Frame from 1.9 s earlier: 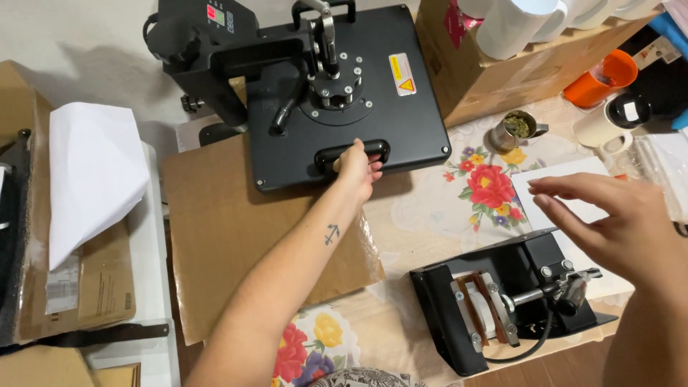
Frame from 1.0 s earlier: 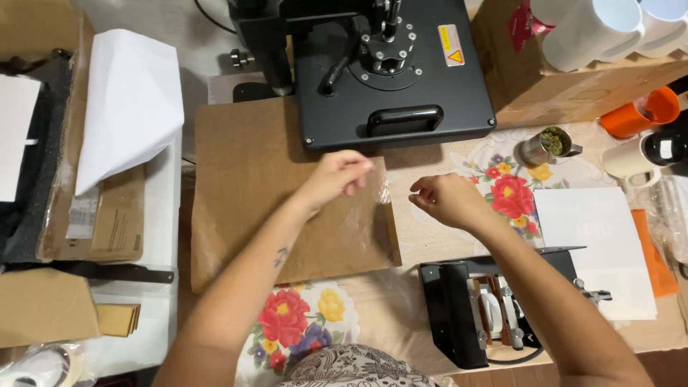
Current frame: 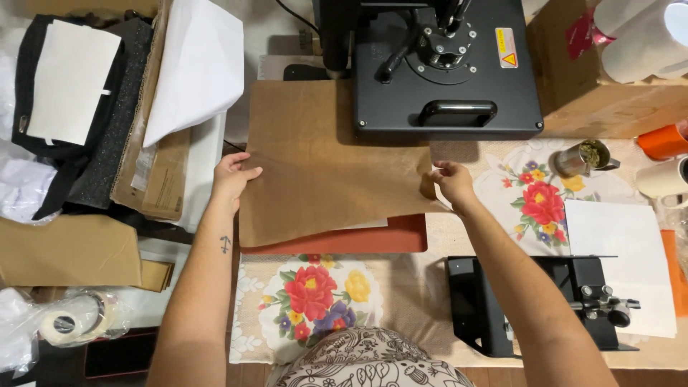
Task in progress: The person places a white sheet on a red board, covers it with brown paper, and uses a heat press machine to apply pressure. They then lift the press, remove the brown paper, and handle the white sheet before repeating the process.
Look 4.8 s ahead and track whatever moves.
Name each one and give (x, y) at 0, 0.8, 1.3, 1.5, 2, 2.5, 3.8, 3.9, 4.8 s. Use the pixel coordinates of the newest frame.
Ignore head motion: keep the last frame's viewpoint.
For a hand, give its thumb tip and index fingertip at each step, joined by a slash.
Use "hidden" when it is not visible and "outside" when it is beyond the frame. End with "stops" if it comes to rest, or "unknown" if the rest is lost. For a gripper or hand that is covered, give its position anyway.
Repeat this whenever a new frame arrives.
glossy brown paper sheet: (339, 167) (336, 170) (336, 169) (338, 178) (333, 218) (332, 294) (329, 302) stops
white paper sheet: (363, 225) (363, 225) (363, 225) (363, 225) (363, 225) (363, 225) (363, 225) (363, 225) (288, 162)
left hand: (259, 169)/(246, 156) (244, 169)/(250, 158) (231, 186)/(239, 185) (235, 206)/(237, 209) (232, 247)/(232, 253) (232, 329)/(210, 350) (237, 216)/(236, 214) (239, 208)/(238, 208) (219, 200)/(222, 200)
right hand: (428, 173)/(434, 164) (426, 188)/(424, 176) (440, 197)/(439, 196) (437, 212)/(438, 215) (437, 248)/(441, 238) (430, 321)/(437, 306) (389, 199)/(392, 202) (387, 198)/(387, 202) (337, 231)/(331, 232)

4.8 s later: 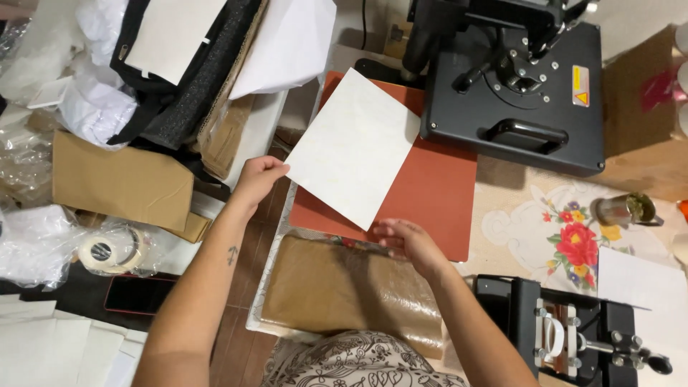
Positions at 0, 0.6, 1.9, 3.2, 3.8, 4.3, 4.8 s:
white paper sheet: (353, 147) (101, 229) hidden hidden hidden hidden hidden
white paper sheet: (647, 296) (647, 296) (647, 296) (647, 296) (526, 254) (371, 200) (332, 192)
left hand: (287, 167)/(289, 167) outside/(41, 377) (221, 298)/(209, 288) (384, 270)/(391, 267) (353, 270)/(361, 267) (261, 256)/(286, 250) (277, 242)/(279, 233)
right hand: (392, 222)/(382, 222) (348, 261)/(347, 261) (557, 323)/(547, 307) (638, 310)/(655, 316) unknown

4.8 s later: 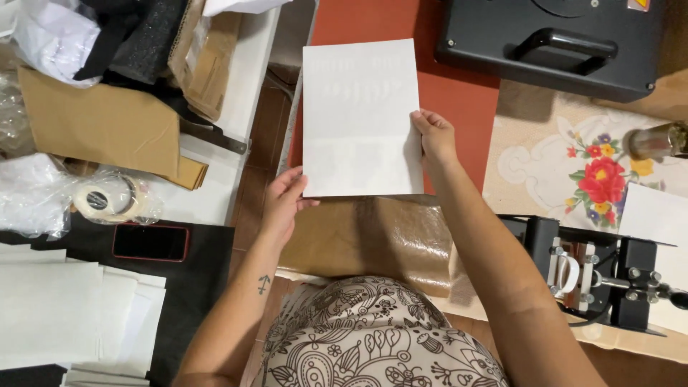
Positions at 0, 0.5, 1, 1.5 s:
white paper sheet: (361, 118) (409, 92) (406, 99) (406, 99)
left hand: (302, 177)/(302, 168) (342, 133)/(338, 121) (328, 169)/(327, 162) (290, 228)/(272, 219)
right hand: (414, 110)/(412, 113) (447, 146)/(449, 138) (450, 190)/(453, 177) (429, 242)/(448, 222)

